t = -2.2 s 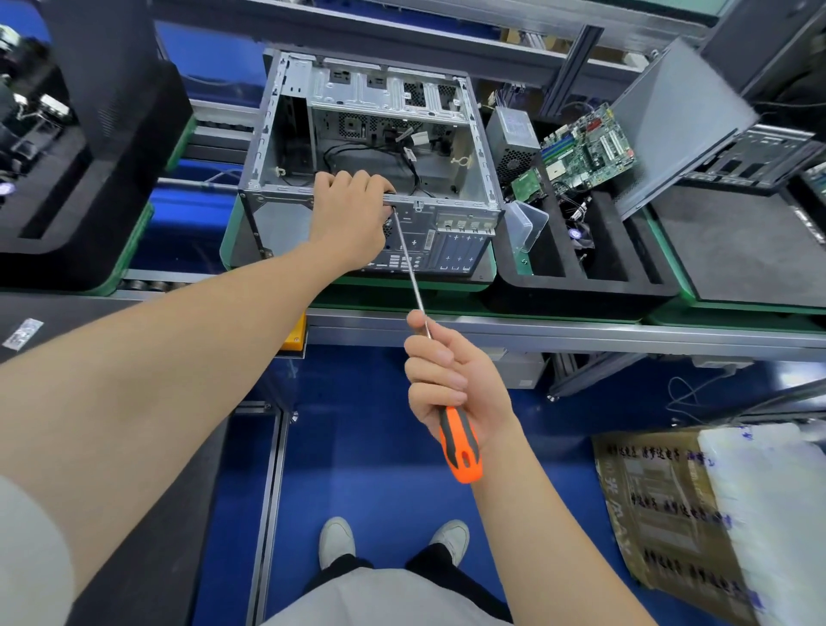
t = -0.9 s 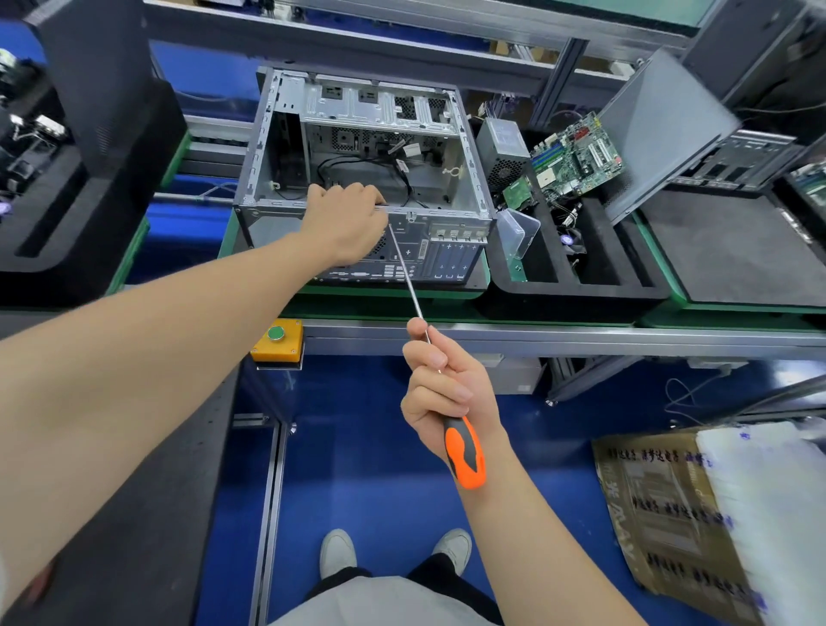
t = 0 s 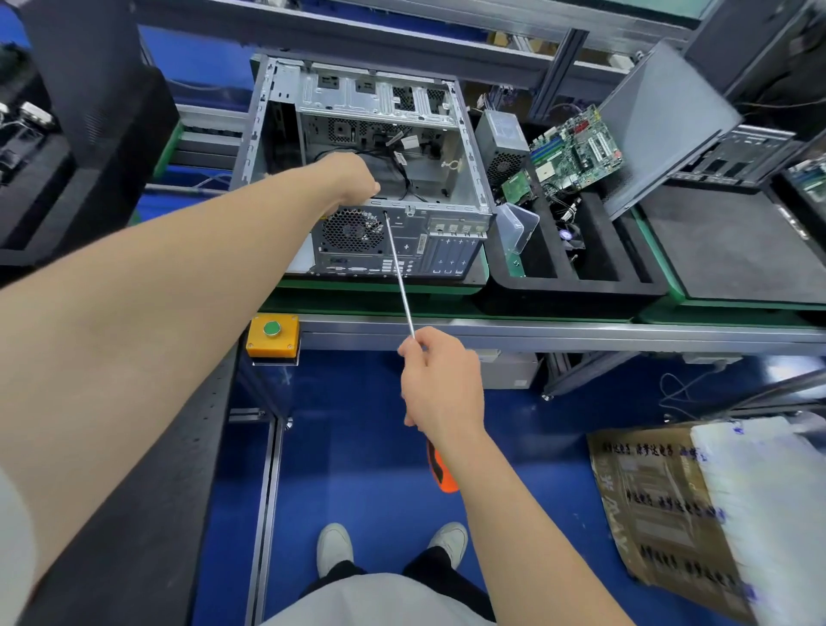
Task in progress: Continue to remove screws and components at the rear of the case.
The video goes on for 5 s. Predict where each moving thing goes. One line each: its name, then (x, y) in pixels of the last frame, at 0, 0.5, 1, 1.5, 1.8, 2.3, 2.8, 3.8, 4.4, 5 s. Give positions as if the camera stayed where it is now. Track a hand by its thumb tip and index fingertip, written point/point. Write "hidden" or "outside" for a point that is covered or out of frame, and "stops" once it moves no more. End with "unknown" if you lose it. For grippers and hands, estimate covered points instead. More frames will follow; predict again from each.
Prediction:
long screwdriver with orange and black handle: (413, 338) (432, 354) (401, 357) (427, 329) (419, 357) (419, 356) (420, 319) (427, 311) (428, 347) (418, 310)
left hand: (376, 189)/(343, 197) (377, 185)/(343, 194) (384, 188)/(379, 197) (382, 187)/(364, 199) stops
right hand: (421, 348)/(412, 366) (417, 330)/(401, 335) (393, 326)/(377, 327) (431, 332)/(432, 349) (406, 324)/(392, 339) (410, 316)/(388, 321) (423, 323)/(429, 341) (433, 312)/(431, 333) (401, 294)/(386, 285) (427, 317)/(424, 339)

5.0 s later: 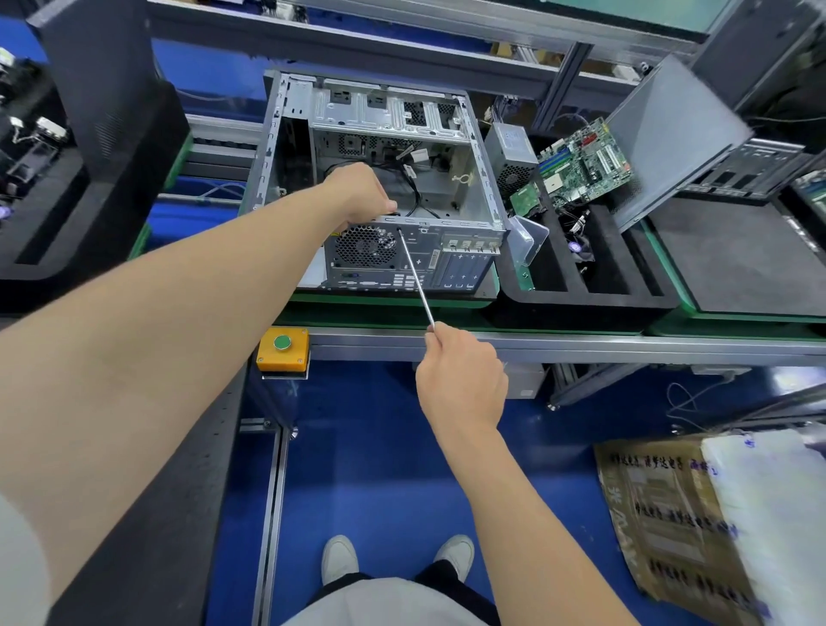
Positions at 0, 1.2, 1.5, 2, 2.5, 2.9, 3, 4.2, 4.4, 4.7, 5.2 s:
long screwdriver with orange and black handle: (432, 328) (438, 324) (431, 378) (421, 381) (430, 377) (440, 379) (440, 382) (426, 375) (426, 379) (429, 381) (490, 342)
small metal screw: hidden hidden (400, 233) (400, 233) (400, 233) (400, 233) (400, 233) (401, 236) (400, 235) (412, 240) (500, 209)
left hand: (394, 202)/(381, 214) (394, 199)/(397, 213) (395, 201)/(402, 215) (396, 201)/(401, 216) (395, 200)/(399, 214) (375, 218)/(376, 235) (385, 256)/(397, 268) (400, 237)/(415, 240) (401, 238)/(410, 240) (412, 243)/(423, 246) (502, 208)/(513, 212)
right hand: (442, 334)/(439, 357) (445, 332)/(436, 306) (415, 333)/(394, 329) (405, 335)/(390, 324) (418, 334)/(404, 331) (420, 324)/(402, 323) (420, 324)/(401, 322) (415, 335)/(410, 356) (417, 334)/(408, 355) (423, 344)/(410, 372) (490, 320)/(473, 348)

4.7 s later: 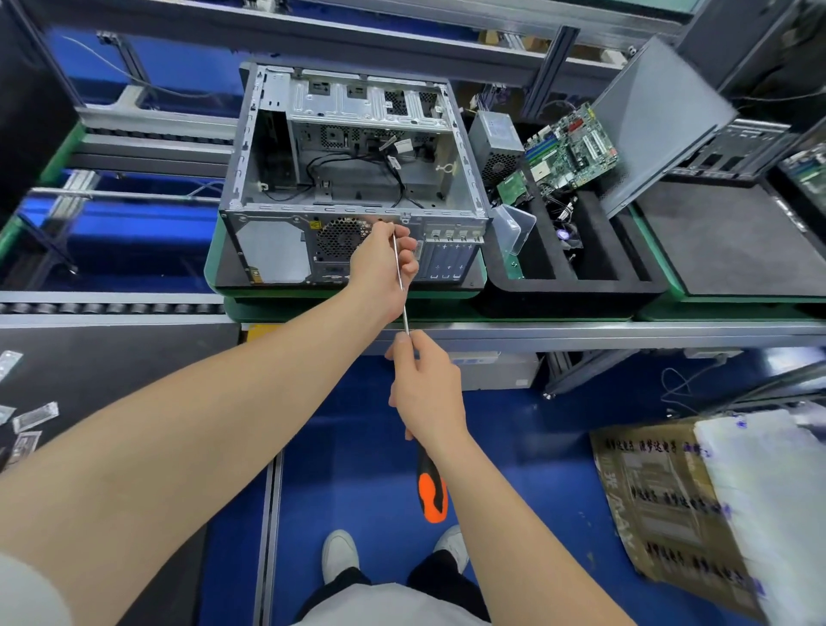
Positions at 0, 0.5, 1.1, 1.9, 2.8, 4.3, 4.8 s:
long screwdriver with orange and black handle: (413, 372) (473, 330) (583, 245) (556, 244) (480, 209) (324, 364) (329, 370)
small metal screw: (394, 231) (480, 196) hidden hidden hidden hidden hidden
left hand: (394, 234)/(404, 236) (483, 195)/(493, 199) (552, 224)/(552, 237) (501, 268)/(507, 265) (462, 148)/(465, 126) (313, 228)/(321, 202) (314, 226)/(323, 203)
right hand: (406, 335)/(394, 364) (472, 309)/(457, 338) (572, 234)/(562, 240) (552, 241)/(544, 250) (465, 172)/(470, 178) (308, 345)/(311, 356) (319, 351)/(313, 358)

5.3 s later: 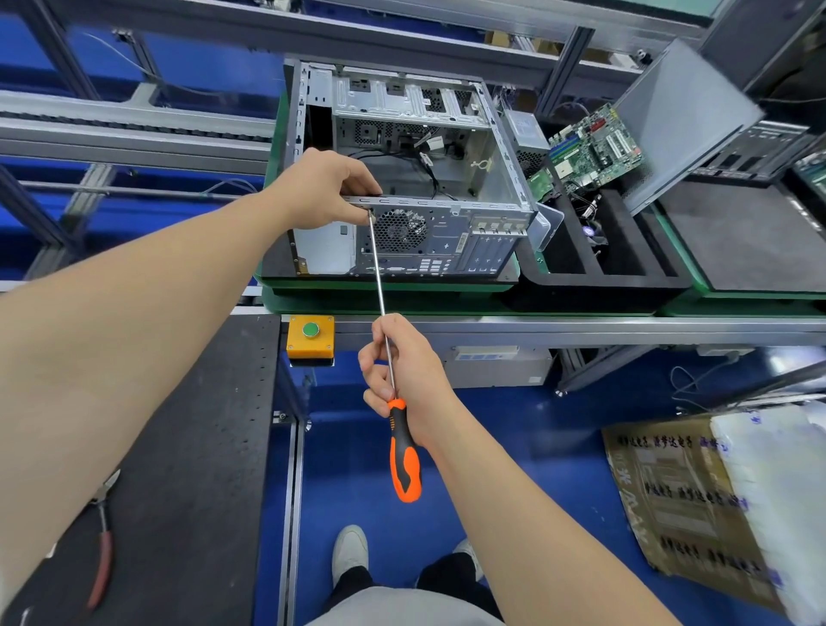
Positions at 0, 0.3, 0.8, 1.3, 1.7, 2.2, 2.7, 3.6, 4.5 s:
long screwdriver with orange and black handle: (390, 358) (392, 360) (396, 356) (411, 353) (413, 354) (387, 358) (407, 337) (393, 363) hidden
right hand: (378, 337)/(373, 345) (379, 337)/(377, 347) (388, 337)/(383, 347) (393, 306)/(378, 309) (395, 312)/(360, 287) (372, 310)/(359, 340) (411, 353)/(401, 345) (383, 331)/(353, 322) unknown

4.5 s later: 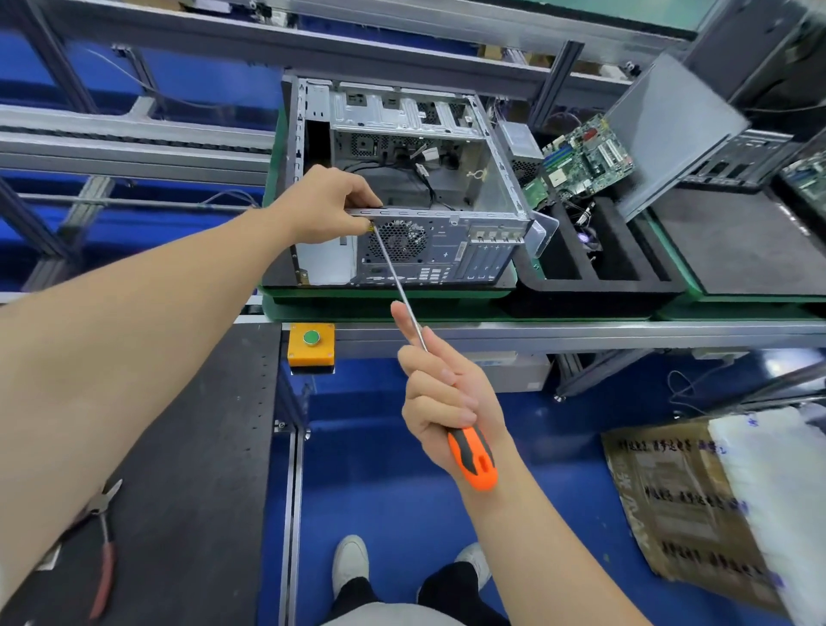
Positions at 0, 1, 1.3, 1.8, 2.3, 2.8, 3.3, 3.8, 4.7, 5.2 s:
long screwdriver with orange and black handle: hidden (410, 372) (413, 365) (417, 354) (412, 362) (391, 367) (419, 359) (416, 350) (412, 335) (413, 332)
left hand: (366, 222)/(374, 204) (392, 231)/(375, 206) (392, 229)/(376, 207) (356, 234)/(370, 205) (371, 231)/(371, 203) (369, 233)/(372, 206) (383, 236)/(371, 206) (374, 241)/(372, 210) (375, 223)/(370, 190) (374, 221)/(371, 193)

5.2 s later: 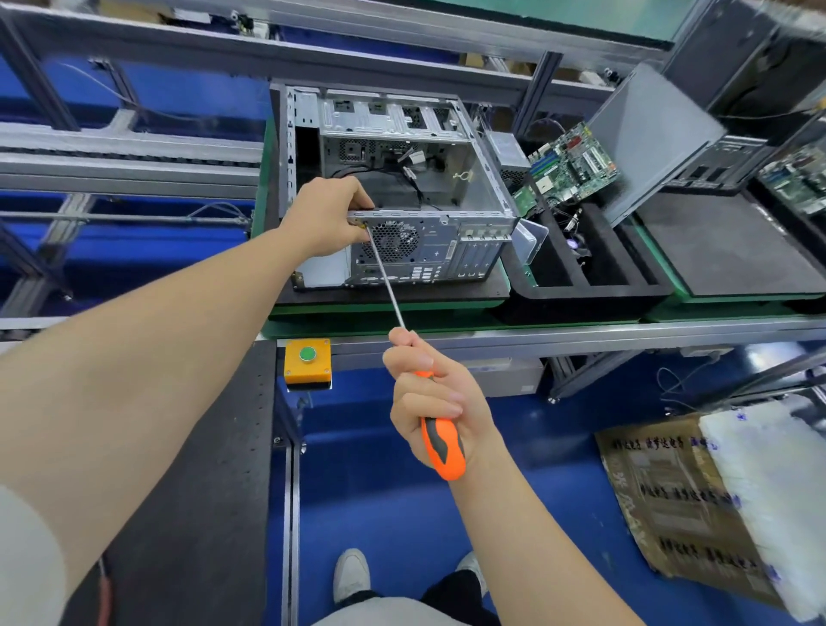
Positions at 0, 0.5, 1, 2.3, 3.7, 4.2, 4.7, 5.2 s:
long screwdriver with orange and black handle: (413, 350) (414, 347) (410, 357) (411, 355) (399, 346) (402, 350) (387, 356) (404, 345)
left hand: (369, 237)/(364, 209) (369, 239)/(363, 208) (379, 231)/(365, 206) (335, 226)/(350, 212) (367, 235)/(381, 228) (336, 195)/(345, 203) (343, 199)/(354, 208) (360, 233)/(354, 209)

